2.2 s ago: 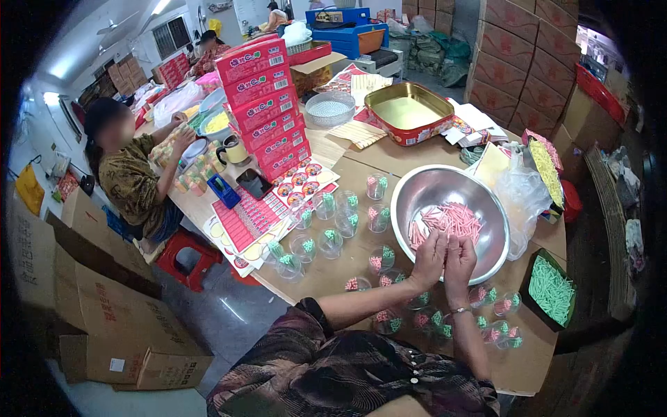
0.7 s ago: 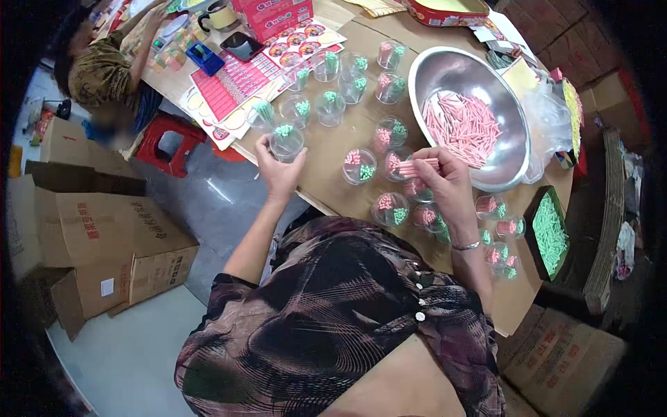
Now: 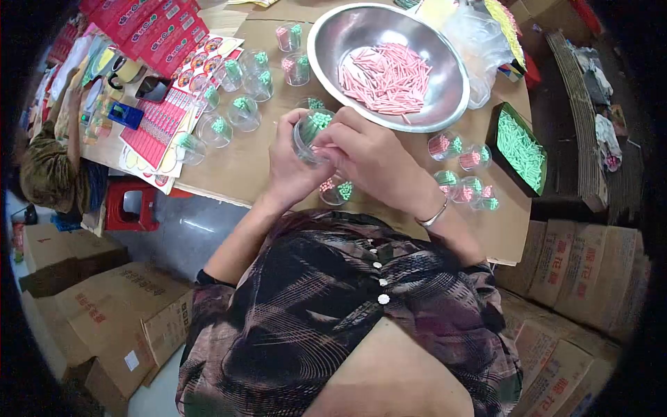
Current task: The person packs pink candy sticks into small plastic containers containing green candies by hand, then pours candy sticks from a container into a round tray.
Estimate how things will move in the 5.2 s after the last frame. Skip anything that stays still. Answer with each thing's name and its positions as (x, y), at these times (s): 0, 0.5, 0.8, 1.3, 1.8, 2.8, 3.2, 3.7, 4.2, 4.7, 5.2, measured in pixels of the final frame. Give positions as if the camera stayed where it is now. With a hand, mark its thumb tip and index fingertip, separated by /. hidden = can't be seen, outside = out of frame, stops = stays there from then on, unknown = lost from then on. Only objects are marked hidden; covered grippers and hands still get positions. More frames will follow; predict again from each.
clear plastic candy cup: (315, 137) (249, 134) (246, 157) hidden hidden hidden hidden (258, 151) (258, 151) (247, 157) (264, 138)
bunch of pink candy sticks: (325, 149) (251, 144) (243, 168) hidden hidden hidden hidden hidden (257, 163) (246, 166) (266, 151)
bunch of pink candy sticks: hidden hidden hidden (383, 101) (386, 93) (402, 76) (401, 68) (405, 67) (391, 68) (342, 218) (363, 222)
left hand: (333, 158)/(306, 115) (271, 147)/(236, 121) (259, 167)/(234, 142) (376, 110)/(377, 93) (381, 102)/(376, 96) (402, 100)/(409, 75) (400, 69)/(400, 69) (399, 64)/(398, 73) (384, 72)/(381, 78) (265, 175)/(227, 160) (291, 145)/(245, 119)
right hand: (323, 152)/(315, 142) (416, 102)/(417, 96) (393, 113)/(398, 108) (391, 116)/(394, 111) (425, 106)/(423, 100) (405, 74)/(405, 81) (415, 64)/(409, 73) (413, 62)/(406, 73) (401, 64)/(397, 80) (323, 236)/(345, 230) (345, 232)/(356, 233)

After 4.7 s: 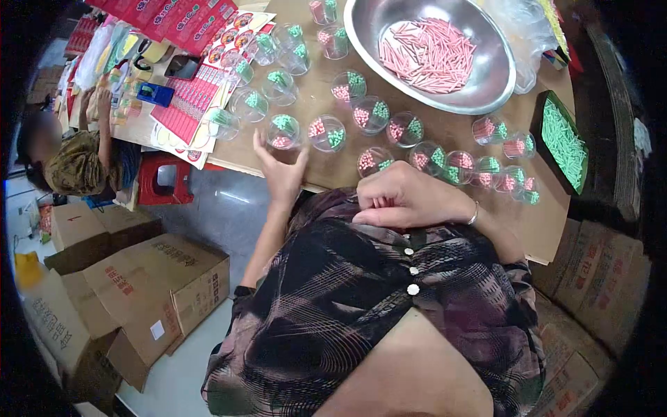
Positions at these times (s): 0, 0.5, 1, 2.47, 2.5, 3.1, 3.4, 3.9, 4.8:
clear plastic candy cup: (282, 132) (300, 113) (405, 62) (468, 38) (468, 38) (465, 38) (451, 34) (443, 31) (289, 127)
bunch of pink candy sticks: (281, 142) (302, 128) (401, 81) (481, 56) (481, 55) (468, 47) (463, 44) (453, 40) (292, 136)
bunch of pink candy sticks: (381, 202) (403, 208) (439, 197) (500, 45) (500, 44) (488, 39) hidden hidden hidden
left hand: (301, 150)/(261, 135) (329, 121)/(279, 94) (437, 88)/(393, 24) (494, 69)/(469, 13) (493, 68)/(469, 12) (483, 60)/(464, 12) (474, 59)/(450, 20) (464, 57)/(440, 13) (294, 133)/(274, 116)
right hand: (360, 220)/(384, 216) (384, 217)/(395, 219) (420, 210)/(423, 210) (496, 45)/(500, 41) (496, 45)/(499, 40) (479, 46)/(482, 27) (483, 31)/(492, 3) (453, 63)/(462, 27) (453, 82)/(451, 80)

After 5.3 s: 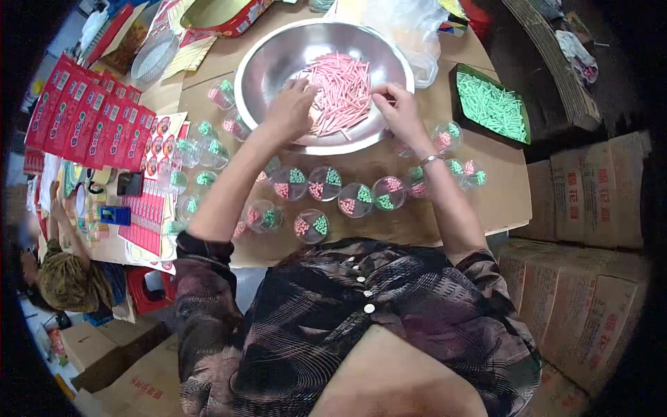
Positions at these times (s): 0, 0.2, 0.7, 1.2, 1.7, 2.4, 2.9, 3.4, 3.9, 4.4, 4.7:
bunch of pink candy sticks: hidden hidden (348, 88) (346, 91) (341, 93) (337, 77) (336, 75) (332, 74) (332, 89) (323, 88) (327, 119)
left hand: (306, 115)/(314, 88) (318, 90)/(346, 65) (329, 94)/(327, 86) (341, 111)/(341, 107) (336, 114)/(335, 77) (328, 61)/(334, 72) (327, 66)/(332, 74) (316, 60)/(321, 76) (314, 74)/(327, 90) (289, 105)/(288, 104) (168, 229)/(138, 239)
right hand: (377, 97)/(373, 95) (381, 96)/(375, 94) (377, 99)/(372, 98) (349, 77)/(349, 73) (340, 81)/(345, 83) (337, 67)/(342, 73) (336, 66)/(337, 72) (331, 67)/(330, 74) (318, 78)/(322, 84) (300, 84)/(307, 93) (314, 128)/(328, 129)

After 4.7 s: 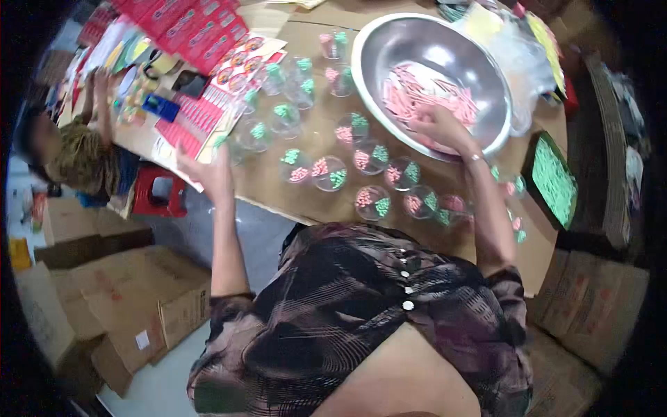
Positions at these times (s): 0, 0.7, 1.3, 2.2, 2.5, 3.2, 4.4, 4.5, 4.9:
clear plastic candy cup: (226, 150) (226, 131) (444, 114) (452, 114) (453, 114) (455, 121) (402, 96) (406, 97) (343, 96)
bunch of pink candy sticks: (429, 118) (444, 114) (491, 94) (484, 106) (487, 106) (487, 112) (390, 94) (395, 95) (329, 98)
left hand: (226, 141)/(186, 137) (249, 135)/(216, 122) (448, 137)/(446, 93) (465, 137)/(453, 86) (460, 136)/(456, 87) (452, 143)/(461, 104) (409, 115)/(405, 66) (413, 116)/(408, 66) (364, 116)/(335, 74)
right hand: (415, 119)/(426, 127) (435, 96)/(431, 105) (494, 74)/(487, 85) (469, 88)/(480, 96) (473, 89)/(487, 97) (470, 102)/(485, 106) (454, 109)/(449, 101) (439, 116)/(434, 108) (457, 120)/(458, 113)

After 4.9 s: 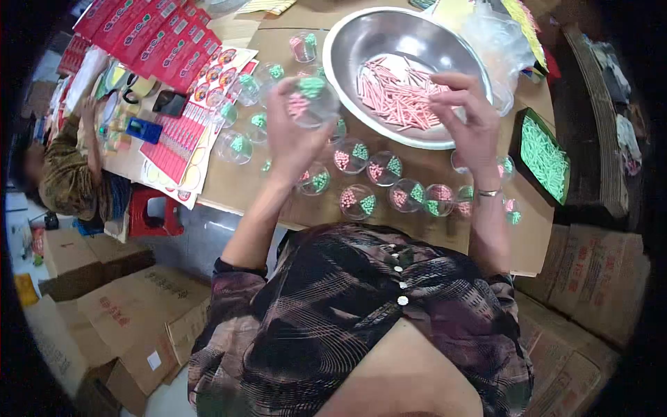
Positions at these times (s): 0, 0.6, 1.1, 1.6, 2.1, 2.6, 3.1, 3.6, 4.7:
clear plastic candy cup: (312, 100) (236, 184) stops
bunch of pink candy sticks: (297, 104) (230, 191) stops
bunch of pink candy sticks: hidden hidden hidden (435, 100) (435, 86) (442, 82) (442, 82) (443, 72) (419, 79)
left hand: (335, 117)/(300, 79) (259, 169)/(216, 150) (407, 126)/(396, 91) (418, 109)/(415, 113) (425, 107)/(427, 109) (431, 92)/(438, 46) (435, 101)/(439, 51) (435, 71)/(427, 62) (402, 61)/(408, 73)
right hand: (429, 109)/(430, 101) (457, 105)/(457, 102) (471, 112)/(468, 109) (456, 94)/(453, 93) (424, 84)/(433, 82) (438, 74)/(438, 79) (437, 73)/(439, 84) (446, 63)/(442, 78) (410, 55)/(414, 75)

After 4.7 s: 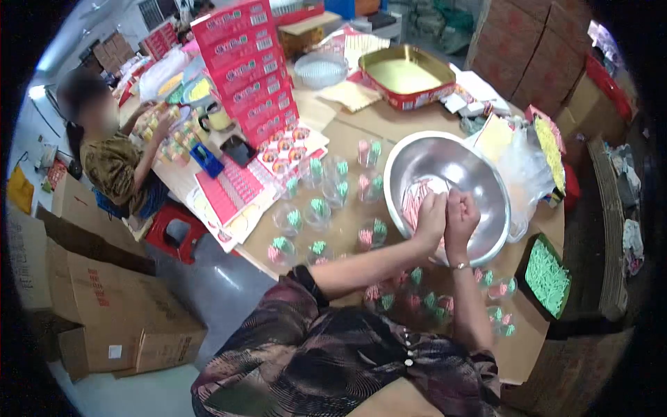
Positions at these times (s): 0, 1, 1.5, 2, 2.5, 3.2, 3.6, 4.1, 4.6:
clear plastic candy cup: (289, 188) (289, 188) (289, 188) (281, 176) (394, 247) (423, 271) (418, 285) stops
bunch of pink candy sticks: (454, 208) (459, 212) (386, 344) (393, 354) (429, 275) (436, 249) (435, 261) (429, 258) (426, 257)
left hand: (445, 192)/(447, 201) (444, 210)/(439, 203) (275, 214)/(267, 183) (294, 190)/(286, 167) (402, 270)/(400, 228) (419, 294)/(432, 259) (410, 307)/(433, 276) (403, 313)/(428, 276) (399, 314)/(430, 265)
right hand: (453, 189)/(452, 205) (453, 201)/(451, 212) (366, 363)/(381, 357) (371, 367)/(386, 361) (410, 267)/(420, 275) (420, 243)/(430, 246) (416, 258)/(430, 259) (408, 257)/(424, 259) (400, 259)/(416, 259)

